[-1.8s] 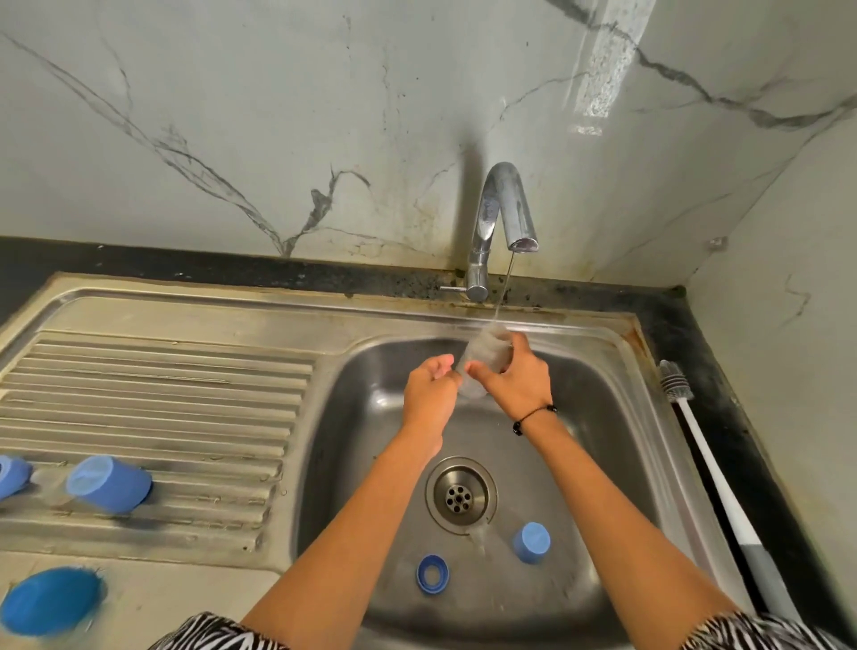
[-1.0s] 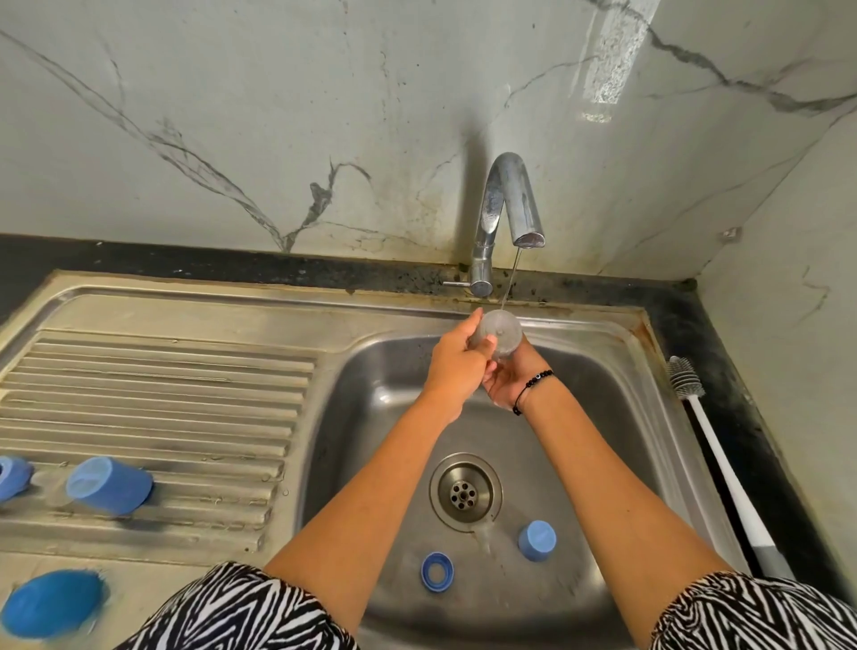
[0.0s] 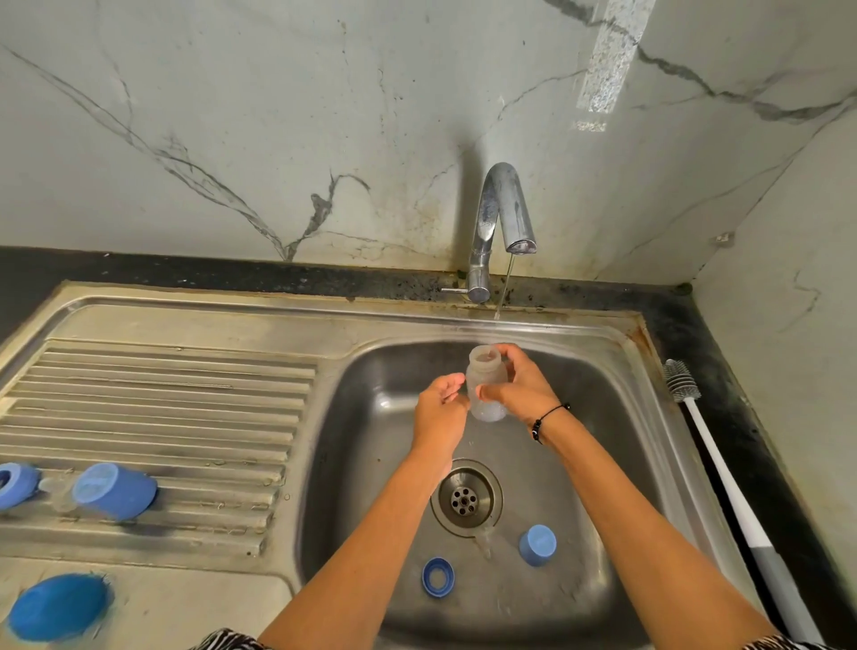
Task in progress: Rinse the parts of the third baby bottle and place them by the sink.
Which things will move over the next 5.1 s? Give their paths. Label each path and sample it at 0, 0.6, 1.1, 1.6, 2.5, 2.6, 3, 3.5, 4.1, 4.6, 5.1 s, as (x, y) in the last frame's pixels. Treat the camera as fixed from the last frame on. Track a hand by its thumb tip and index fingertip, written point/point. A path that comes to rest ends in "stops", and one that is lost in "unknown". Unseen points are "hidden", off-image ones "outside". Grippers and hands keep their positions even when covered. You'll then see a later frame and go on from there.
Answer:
translucent baby bottle: (486, 383) (482, 369) (479, 362) (473, 361) (451, 359) (447, 355) (458, 357) (459, 363) (428, 383) (271, 450) outside
left hand: (466, 401)/(464, 375) (454, 398)/(455, 375) (450, 395)/(455, 376) (442, 396)/(449, 387) (429, 350)/(428, 348) (428, 353)/(423, 340) (448, 349)/(436, 335) (465, 365)/(432, 324) (452, 392)/(430, 331) (325, 411)/(294, 379) outside
right hand: (475, 392)/(481, 355) (472, 379)/(492, 344) (472, 371)/(493, 338) (476, 355)/(488, 344) (477, 351)/(471, 337) (476, 345)/(467, 331) (479, 318)/(479, 345) (474, 347)/(470, 355) (447, 392)/(429, 390) (310, 451)/(312, 399) (32, 407)/(39, 355)

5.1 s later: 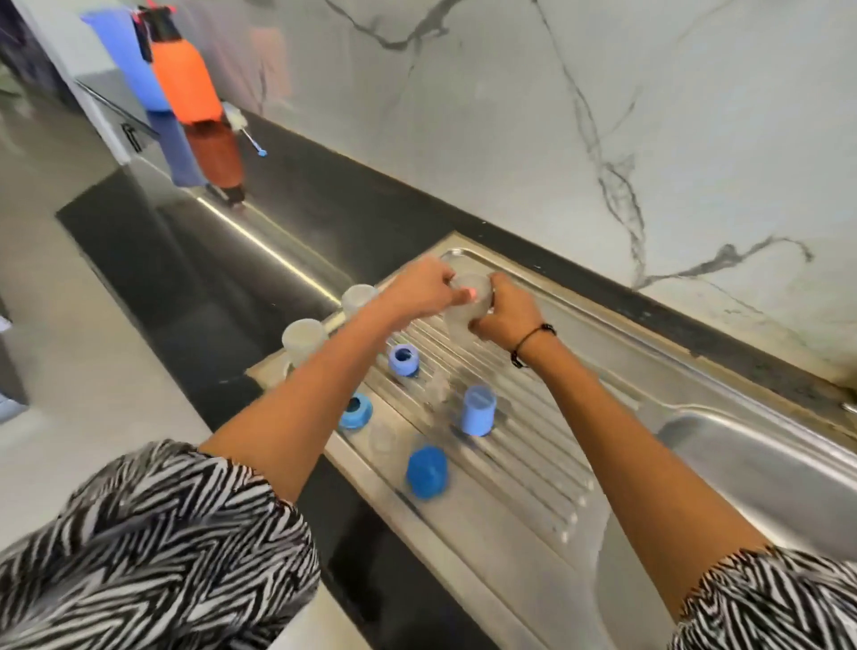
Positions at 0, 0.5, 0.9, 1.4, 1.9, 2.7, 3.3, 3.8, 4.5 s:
translucent baby bottle: (466, 300) (410, 277) (404, 280) stops
light blue bottle cap: outside outside outside outside outside outside (843, 482) outside (843, 506)
left hand: (480, 296)/(455, 303) (418, 259)/(405, 259) (408, 256)/(393, 258) (435, 252)/(425, 252) (698, 460)/(691, 458) outside outside outside (836, 497)/(851, 514)
right hand: (469, 322)/(482, 287) (414, 284)/(424, 262) (410, 293)/(420, 264) (457, 284)/(468, 247) (745, 485)/(739, 451) outside outside outside outside

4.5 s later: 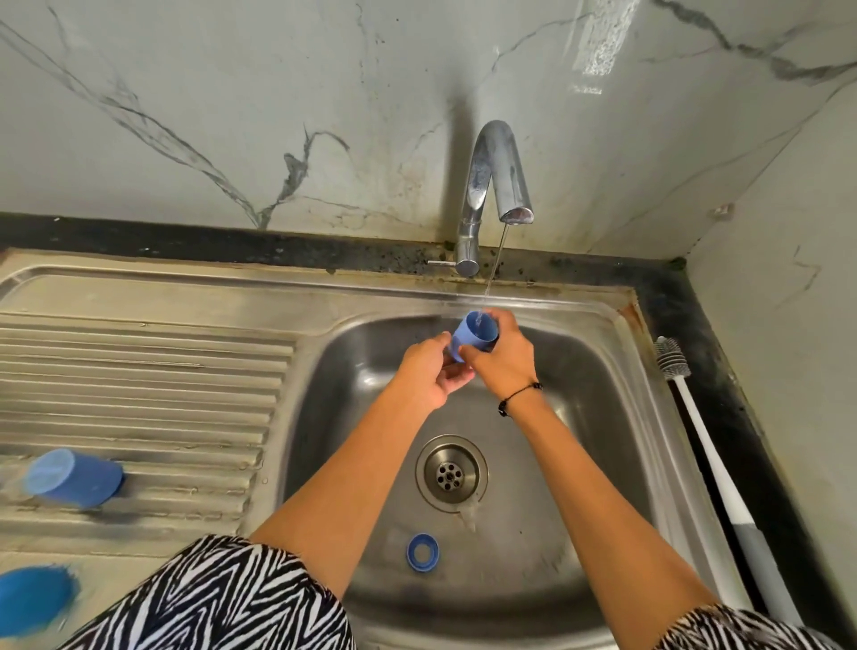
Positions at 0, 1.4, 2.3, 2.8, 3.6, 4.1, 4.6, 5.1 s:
light blue bottle cap: (474, 335) (478, 309) (488, 304) (487, 302) (426, 327) (205, 392) (154, 384) (154, 382)
left hand: (450, 339)/(460, 347) (449, 302)/(480, 320) (459, 305)/(476, 314) (449, 314)/(474, 327) (436, 338)/(420, 304) (191, 430)/(192, 391) (150, 434)/(134, 383) (212, 455)/(199, 411)
right hand: (464, 344)/(483, 311) (474, 321)/(478, 325) (480, 316)/(505, 278) (483, 312)/(506, 278) (428, 355)/(428, 316) (203, 414)/(207, 383) (161, 399)/(153, 369) (242, 397)/(224, 354)

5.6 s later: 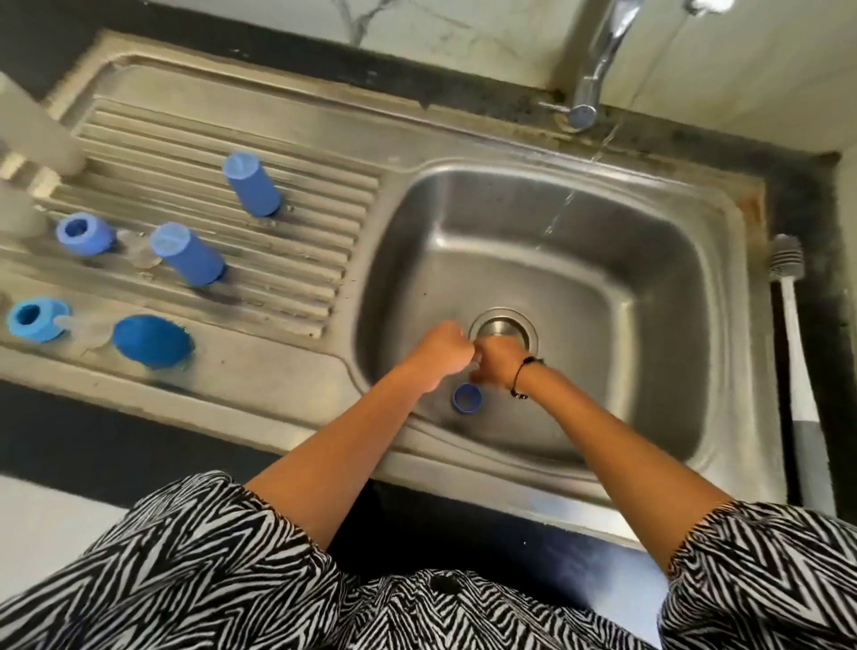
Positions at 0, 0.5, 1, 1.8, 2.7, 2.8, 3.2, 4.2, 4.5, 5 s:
blue bottle collar ring: (467, 398) (478, 345) (576, 212) (565, 163) (566, 176) (566, 178) (566, 181) (583, 161) (567, 175) (455, 204)
left hand: (463, 344)/(473, 358) (477, 318)/(479, 326) (567, 202)/(572, 207) (569, 163)/(578, 147) (562, 164)/(585, 156) (563, 160)/(585, 164) (564, 158)/(592, 176) (539, 180)/(565, 197) (560, 169)/(575, 188) (472, 219)/(461, 204)
right hand: (470, 373)/(473, 361) (475, 348)/(483, 325) (556, 220)/(575, 195) (565, 183)/(565, 189) (559, 201)/(579, 166) (555, 200)/(581, 162) (547, 190)/(573, 172) (572, 161)/(587, 143) (565, 174)/(578, 155) (459, 233)/(457, 186)

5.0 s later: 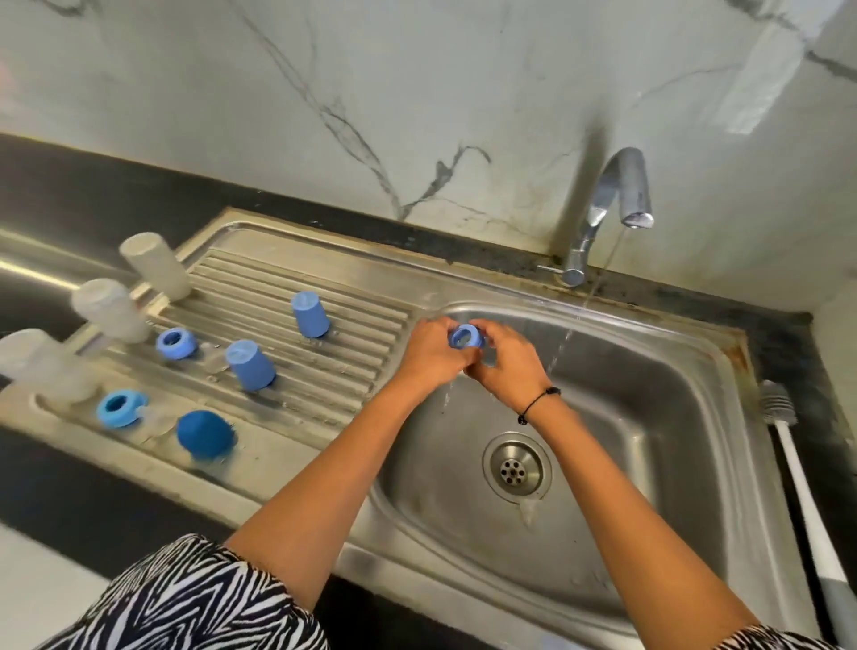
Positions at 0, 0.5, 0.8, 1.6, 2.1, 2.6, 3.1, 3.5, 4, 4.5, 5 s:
blue bottle collar ring: (465, 338) (280, 286) (224, 276) (214, 298) stops
clear silicone bottle nipple: (529, 509) (529, 509) (529, 509) (529, 509) (529, 509) (540, 428) (552, 344) (561, 323) (562, 304) (581, 304) (580, 311)
left hand: (477, 351)/(469, 339) (273, 297)/(256, 263) (200, 288)/(201, 260) (203, 287)/(214, 269) (425, 385)/(445, 369) (497, 462)/(491, 470) (554, 362)/(567, 353) (556, 338)/(562, 326) (549, 308)/(556, 309) (565, 320)/(576, 321) (553, 329)/(562, 328)
right hand: (466, 361)/(466, 325) (289, 293)/(290, 298) (222, 283)/(225, 295) (251, 282)/(246, 265) (471, 377)/(462, 363) (524, 498)/(525, 477) (567, 352)/(564, 347) (573, 340)/(564, 324) (554, 313)/(561, 308) (573, 311)/(585, 290) (568, 318)/(582, 301)

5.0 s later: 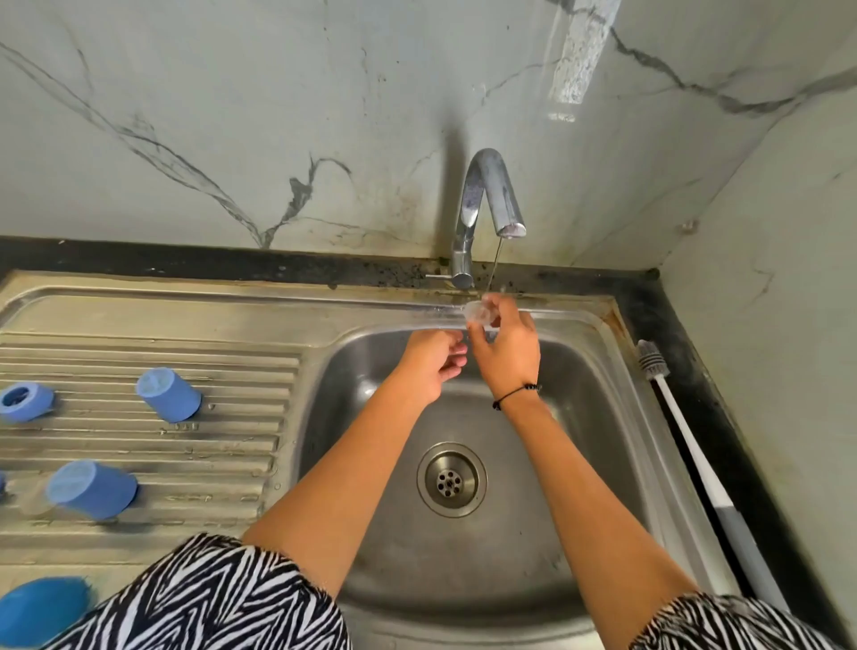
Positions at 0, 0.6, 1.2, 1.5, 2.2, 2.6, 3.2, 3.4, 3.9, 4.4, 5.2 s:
clear silicone bottle nipple: (478, 314) (476, 312) (413, 354) (306, 381) hidden hidden (111, 395) stops
white and grey bottle brush: (706, 473) (706, 473) (706, 473) (706, 473) (706, 473) (706, 473) (706, 473) (706, 473) (700, 468) (588, 444) (485, 401)
left hand: (457, 339)/(465, 338) (466, 315)/(470, 302) (407, 348)/(406, 343) (293, 379)/(297, 372) (35, 407)/(68, 399) (52, 403)/(84, 393) (243, 376)/(267, 345) (383, 386)/(401, 365) (586, 458)/(594, 444) (527, 387)/(537, 388) (496, 345)/(494, 334)
right hand: (469, 326)/(478, 304) (478, 314)/(469, 337) (415, 356)/(414, 350) (305, 392)/(299, 373) (71, 373)/(81, 378) (88, 383)/(94, 379) (272, 351)/(282, 346) (407, 371)/(417, 372) (701, 437)/(703, 415) (590, 411)/(590, 396) (493, 413)/(474, 406)

